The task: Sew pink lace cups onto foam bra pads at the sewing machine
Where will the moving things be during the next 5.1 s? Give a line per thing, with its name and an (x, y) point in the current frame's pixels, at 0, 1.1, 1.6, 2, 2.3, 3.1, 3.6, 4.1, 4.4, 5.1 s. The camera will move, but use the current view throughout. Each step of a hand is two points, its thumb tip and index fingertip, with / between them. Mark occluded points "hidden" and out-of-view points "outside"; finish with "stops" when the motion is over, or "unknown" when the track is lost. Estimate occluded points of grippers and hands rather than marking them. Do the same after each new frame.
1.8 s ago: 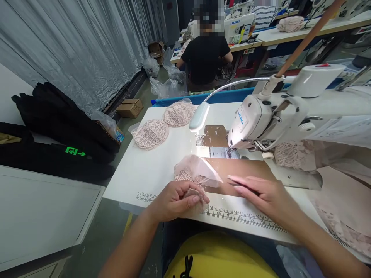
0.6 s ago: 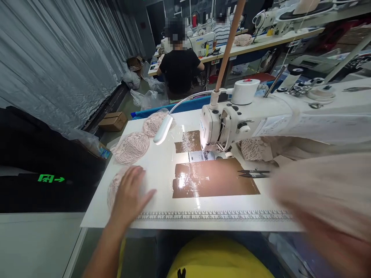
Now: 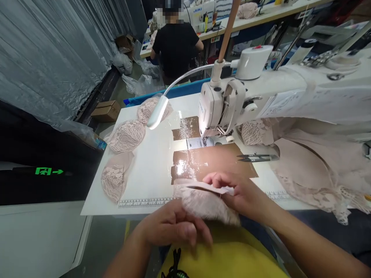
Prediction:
pink lace bra cup with foam pad: (206, 202) (205, 205) (203, 192) (211, 183) (202, 204) (205, 203) (203, 195) (186, 147) (191, 150) (192, 151)
left hand: (192, 228)/(210, 216) (194, 185)/(190, 205) (203, 205)/(208, 183) (188, 227)/(188, 220) (200, 201)/(198, 194) (200, 188)/(200, 194) (193, 172)/(193, 177) (202, 152)/(202, 159) (210, 158)/(206, 165) (204, 147)/(205, 150)
right hand: (214, 195)/(223, 196) (214, 201)/(212, 205) (209, 185)/(214, 193) (216, 181)/(217, 182) (203, 195)/(205, 201) (204, 187)/(207, 192) (211, 173)/(212, 178) (223, 151)/(215, 156) (214, 158)/(211, 162) (220, 151)/(207, 149)

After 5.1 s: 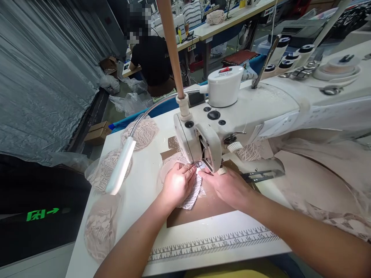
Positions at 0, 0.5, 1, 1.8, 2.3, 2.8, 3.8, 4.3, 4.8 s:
pink lace bra cup with foam pad: (101, 227) (101, 227) (101, 227) (97, 242) (198, 255) (257, 223) (214, 261) (202, 239) (188, 225)
pink lace bra cup with foam pad: (183, 181) (179, 177) (174, 176) (152, 207) (147, 203) (98, 237) (107, 236) stops
left hand: (196, 174)/(198, 175) (194, 172)/(196, 172) (193, 176)/(187, 161) (78, 254)/(95, 245) (167, 214)/(170, 205) (147, 242)/(139, 207) outside/(191, 223) (186, 272)/(187, 230) (184, 252)/(183, 222)
right hand: (214, 176)/(200, 174) (215, 177)/(200, 176) (212, 177)/(200, 173) (200, 213)/(192, 194) (219, 263)/(201, 240) (227, 236)/(228, 232) outside/(216, 274) (212, 232)/(217, 211) (212, 239)/(234, 247)

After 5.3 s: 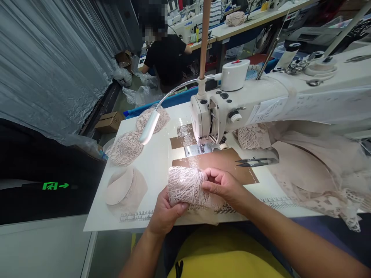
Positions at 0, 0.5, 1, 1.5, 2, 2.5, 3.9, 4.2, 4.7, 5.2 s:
pink lace bra cup with foam pad: (191, 187) (201, 194) (202, 201) (200, 214) (198, 213) (206, 212) (187, 160) (188, 158) (188, 154) (184, 152)
left hand: (187, 203)/(187, 185) (189, 196)/(194, 179) (173, 214)/(167, 189) (198, 213)/(194, 208) (196, 193)/(194, 197) (200, 199)/(200, 202) unknown
right hand: (203, 184)/(203, 184) (203, 182)/(207, 180) (202, 195)/(204, 191) (200, 193)/(203, 199) (199, 188)/(206, 196) (203, 192)/(209, 199) (214, 164)/(208, 166) (215, 161)/(205, 159) stops

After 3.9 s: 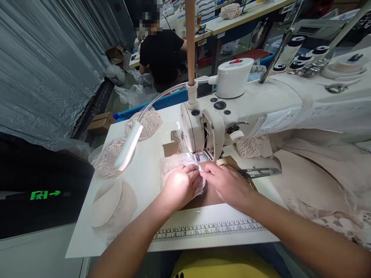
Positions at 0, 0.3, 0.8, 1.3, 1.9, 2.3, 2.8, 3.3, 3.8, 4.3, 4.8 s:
pink lace bra cup with foam pad: (181, 171) (182, 169) (182, 164) (177, 161) (178, 191) (180, 186) (177, 194) (180, 200) (179, 197) (190, 199) (190, 200)
right hand: (210, 176)/(203, 177) (212, 171)/(200, 169) (213, 173)/(201, 169) (212, 171)/(201, 168) (200, 195)/(194, 191) (196, 202)/(193, 198) (197, 207)/(194, 203) (203, 183)/(202, 184) (204, 183)/(204, 186) (206, 180)/(213, 185) (207, 174)/(202, 171)

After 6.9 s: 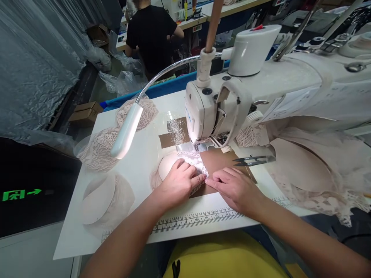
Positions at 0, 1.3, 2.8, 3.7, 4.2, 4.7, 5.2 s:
pink lace bra cup with foam pad: (180, 168) (182, 169) (172, 149) (184, 178) (184, 177) (182, 167) (180, 160)
left hand: (198, 181)/(206, 175) (186, 172)/(199, 160) (187, 154)/(196, 149) (194, 160)/(198, 156) (197, 165)/(199, 154) (194, 161)/(199, 155) (192, 162)/(199, 155)
right hand: (219, 184)/(207, 183) (217, 173)/(208, 175) (208, 156)/(198, 156) stops

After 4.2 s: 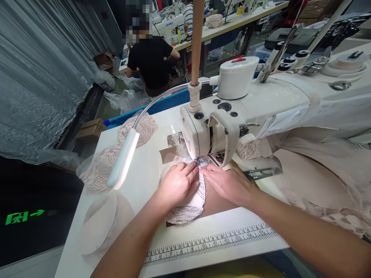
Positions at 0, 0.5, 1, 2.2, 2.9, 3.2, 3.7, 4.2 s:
pink lace bra cup with foam pad: (187, 195) (184, 184) (181, 177) (176, 168) (177, 165) (176, 167) stops
left hand: (199, 181)/(200, 169) (196, 178)/(200, 170) (194, 178)/(200, 170) (199, 187)/(200, 173) (196, 182)/(199, 169) (196, 184)/(197, 175) (198, 186)/(200, 183) (198, 186)/(200, 182)
right hand: (210, 175)/(201, 174) (212, 173)/(202, 172) (209, 174)/(201, 173) (211, 171)/(201, 169) (211, 174)/(200, 171) (212, 173)/(202, 171) (212, 178)/(204, 178) (210, 183)/(201, 183)

